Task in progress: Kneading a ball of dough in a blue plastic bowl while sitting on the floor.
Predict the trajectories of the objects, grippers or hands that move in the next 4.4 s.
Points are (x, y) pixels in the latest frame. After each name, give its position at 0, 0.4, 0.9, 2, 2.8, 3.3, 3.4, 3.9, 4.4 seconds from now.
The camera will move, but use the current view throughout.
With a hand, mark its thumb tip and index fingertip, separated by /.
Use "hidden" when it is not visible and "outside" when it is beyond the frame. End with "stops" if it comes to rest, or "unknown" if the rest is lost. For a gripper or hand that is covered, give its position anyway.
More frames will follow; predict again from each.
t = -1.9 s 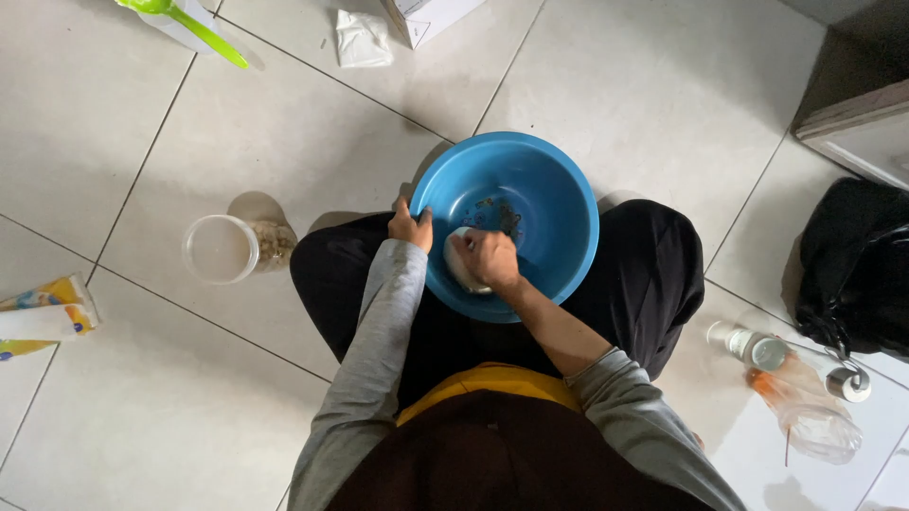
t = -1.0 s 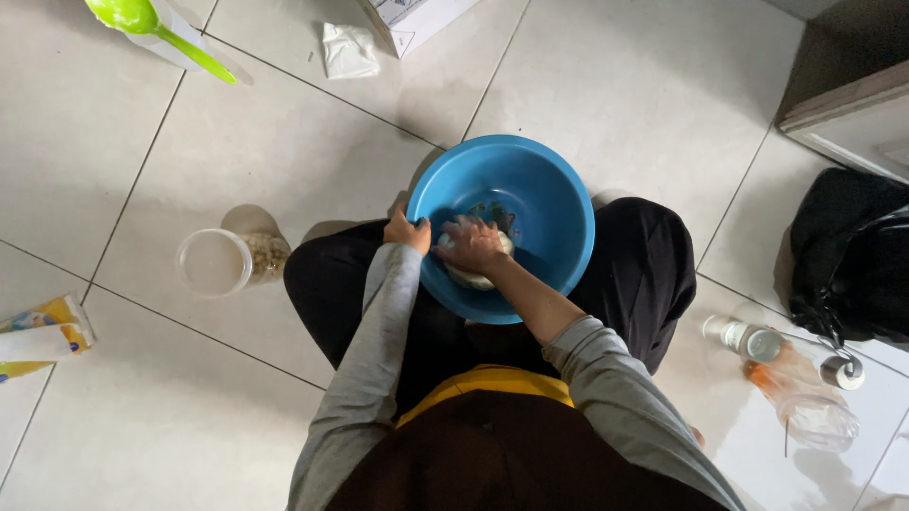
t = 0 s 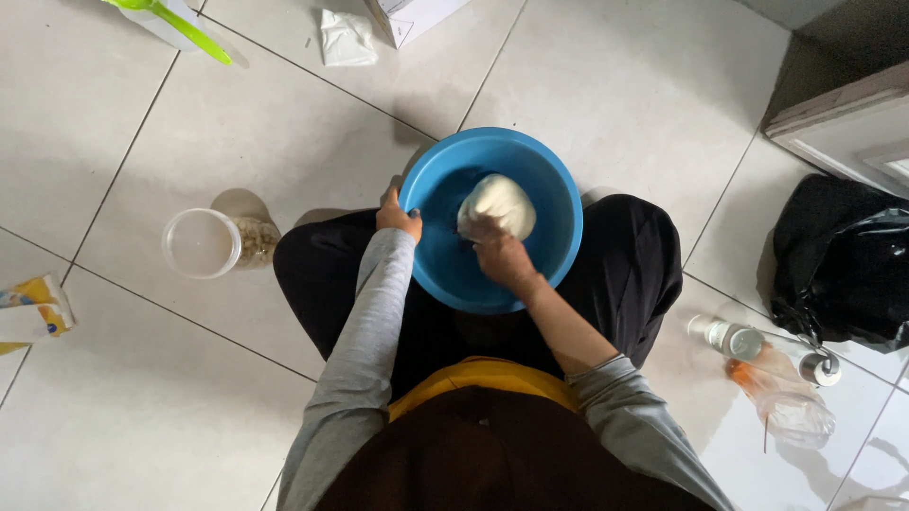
ball of white dough: (497, 210) (484, 223) (499, 204) (484, 241) (456, 217) (457, 225) (457, 221) (482, 201) (487, 221)
right hand: (465, 240)/(468, 229) (472, 264)/(450, 241) (490, 213)/(522, 189) (487, 274)/(490, 248) (434, 237)/(433, 225) (440, 251)/(432, 233) (439, 228)/(434, 215) (494, 183)/(496, 170) (513, 200)/(518, 200)

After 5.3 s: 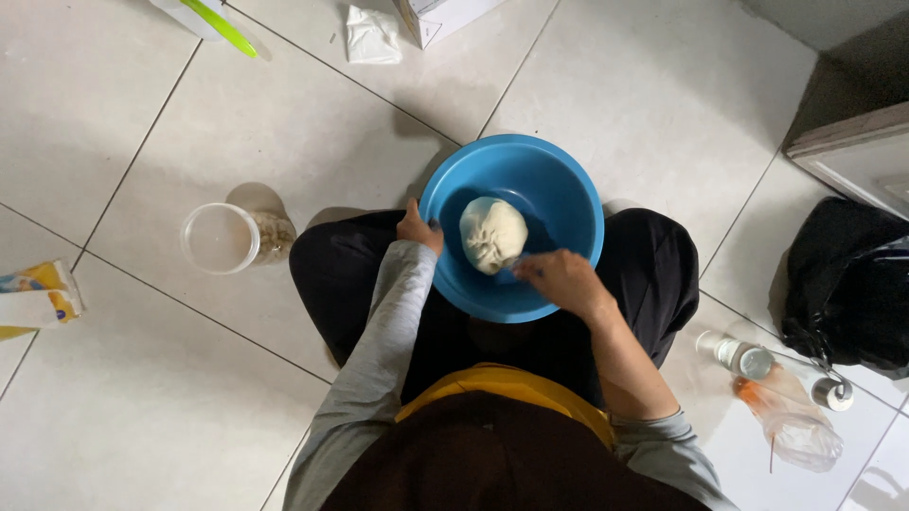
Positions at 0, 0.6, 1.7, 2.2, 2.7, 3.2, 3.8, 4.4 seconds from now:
ball of white dough: (493, 234) (484, 252) (502, 235) (504, 230) (495, 237) (505, 255) (499, 247) (508, 271)
left hand: (434, 220)/(412, 201) (433, 217)/(413, 198) (470, 154)/(450, 160) (468, 175)/(443, 173) (445, 193)/(427, 180) (477, 175)/(457, 157) (452, 192)/(428, 176) (454, 189)/(432, 175)
right hand: (520, 271)/(521, 275) (471, 265)/(486, 224) (494, 253)/(503, 224) (463, 215)/(487, 206) (457, 231)/(469, 222) (465, 274)/(465, 242) (459, 220)/(473, 207) (486, 290)/(486, 260)

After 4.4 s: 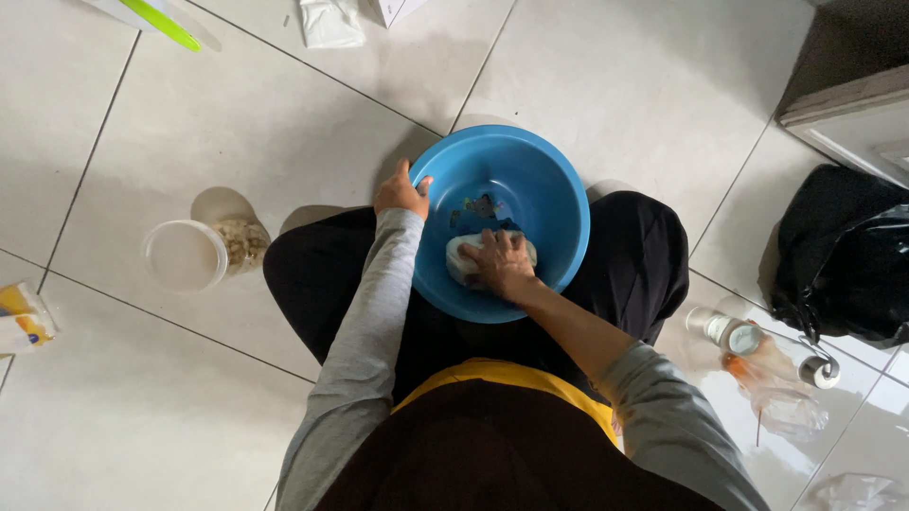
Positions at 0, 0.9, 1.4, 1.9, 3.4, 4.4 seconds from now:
ball of white dough: (490, 260) (502, 235) (485, 220) (499, 231) (480, 230) (481, 219)
left hand: (429, 179)/(406, 165) (418, 178)/(396, 162) (412, 180)/(389, 169) (427, 170)/(405, 151) (450, 148)/(429, 164) (440, 176)/(411, 163)
right hand: (468, 281)/(467, 250) (524, 218)/(532, 217) (458, 259)/(455, 247) (547, 223)/(550, 199) (451, 208)/(449, 185) (448, 169)/(475, 181)

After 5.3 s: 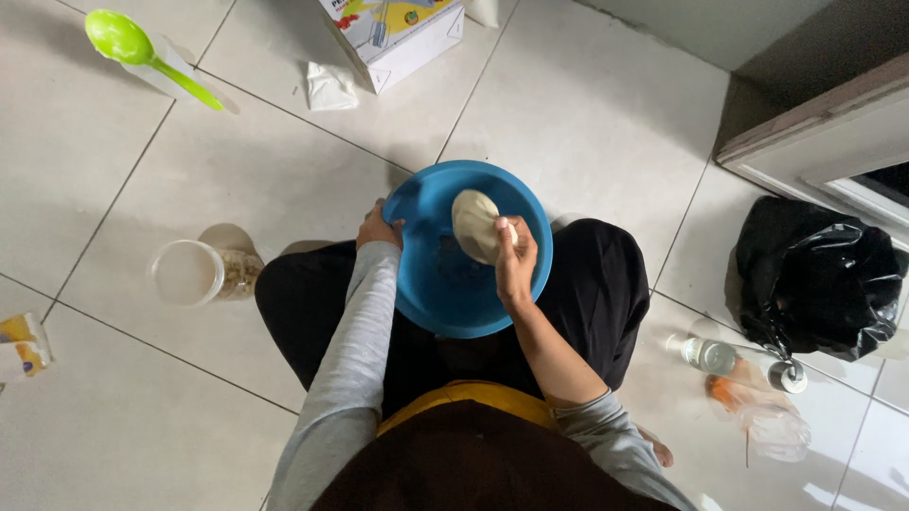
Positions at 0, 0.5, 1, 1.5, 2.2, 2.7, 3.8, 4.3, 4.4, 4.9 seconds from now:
ball of white dough: (479, 227) (463, 243) (462, 246) (453, 267) (455, 264) (447, 266) (461, 250) (461, 261) (461, 260) (445, 269)
right hand: (503, 219)/(492, 229) (452, 287)/(444, 282) (474, 238)/(466, 229) (452, 233)/(458, 242) (423, 253)/(432, 244) (434, 242)/(447, 231) (437, 273)/(427, 255) (507, 235)/(504, 227) (502, 225)/(501, 225) (419, 243)/(439, 246)

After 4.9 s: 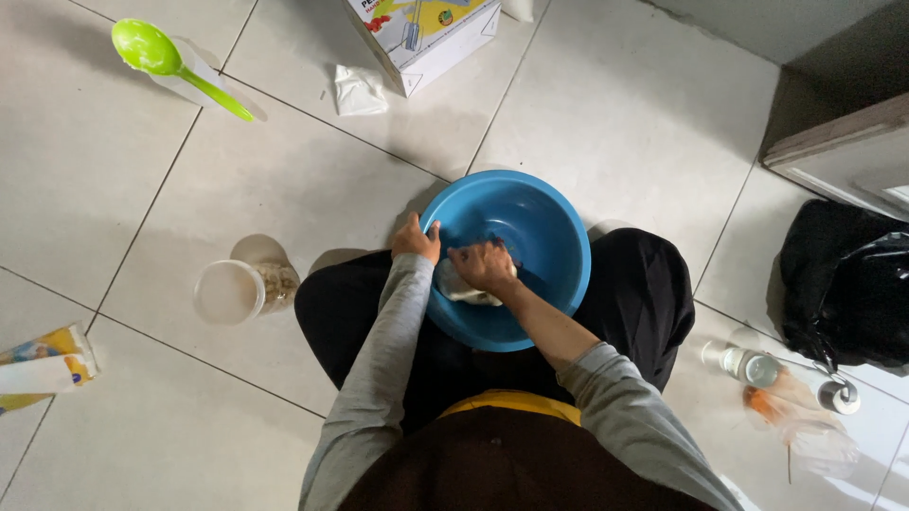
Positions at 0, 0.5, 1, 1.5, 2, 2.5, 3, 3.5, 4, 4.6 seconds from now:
ball of white dough: (476, 277) (486, 285) (492, 255) (487, 280) (500, 287) (497, 270) (496, 256) (489, 266) (486, 291) (497, 273)
blue plastic bowl: (503, 260) (512, 276) (511, 263) (504, 268) (513, 264) (514, 273) (499, 248) (495, 257) (501, 261) (516, 265)
left hand: (437, 223)/(419, 220) (452, 226)/(435, 215) (446, 226)/(427, 215) (431, 248)/(415, 236) (462, 206)/(442, 197) (458, 217)/(439, 210) (429, 240)/(408, 235) (428, 232)/(408, 226) (434, 225)/(414, 215) (460, 217)/(437, 207)
right hand: (450, 251)/(470, 253) (458, 277)/(476, 272) (480, 205)/(483, 206) (461, 254)/(476, 270) (478, 306)/(481, 290) (465, 240)/(478, 238) (464, 254)/(457, 239) (520, 227)/(522, 224) (452, 304)/(467, 300) (470, 287)/(472, 258)

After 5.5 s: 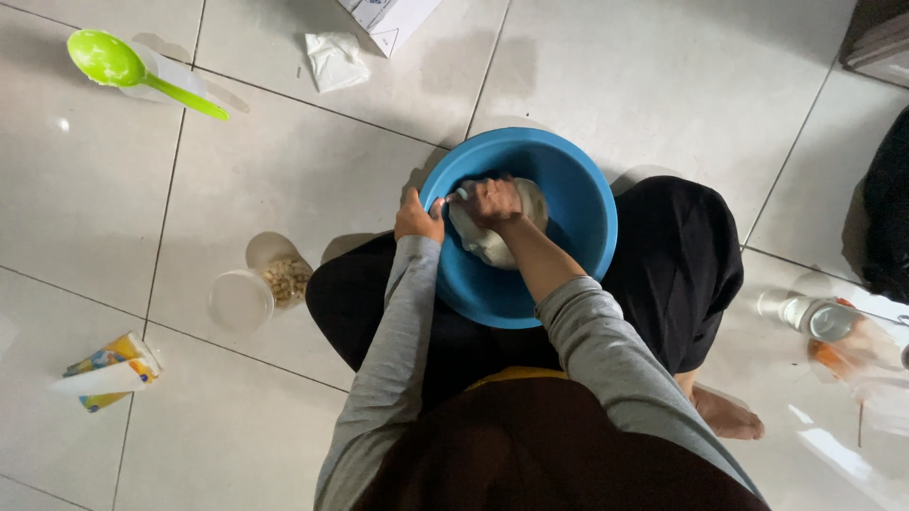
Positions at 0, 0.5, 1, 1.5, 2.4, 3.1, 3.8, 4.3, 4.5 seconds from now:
ball of white dough: (498, 223) (512, 259) (516, 250) (507, 217) (508, 217) (506, 262) (504, 221) (498, 266) (508, 264)
left hand: (443, 199)/(416, 191) (440, 204)/(420, 199) (448, 186)/(426, 170) (444, 210)/(425, 200) (443, 188)/(420, 176) stops
right hand: (472, 185)/(477, 176) (501, 284)/(494, 273) (514, 265)/(517, 258) (476, 202)/(480, 184) (520, 160)/(521, 168) (497, 293)/(499, 273) (480, 206)/(498, 193) (472, 256)/(504, 246) (507, 243)/(513, 237)

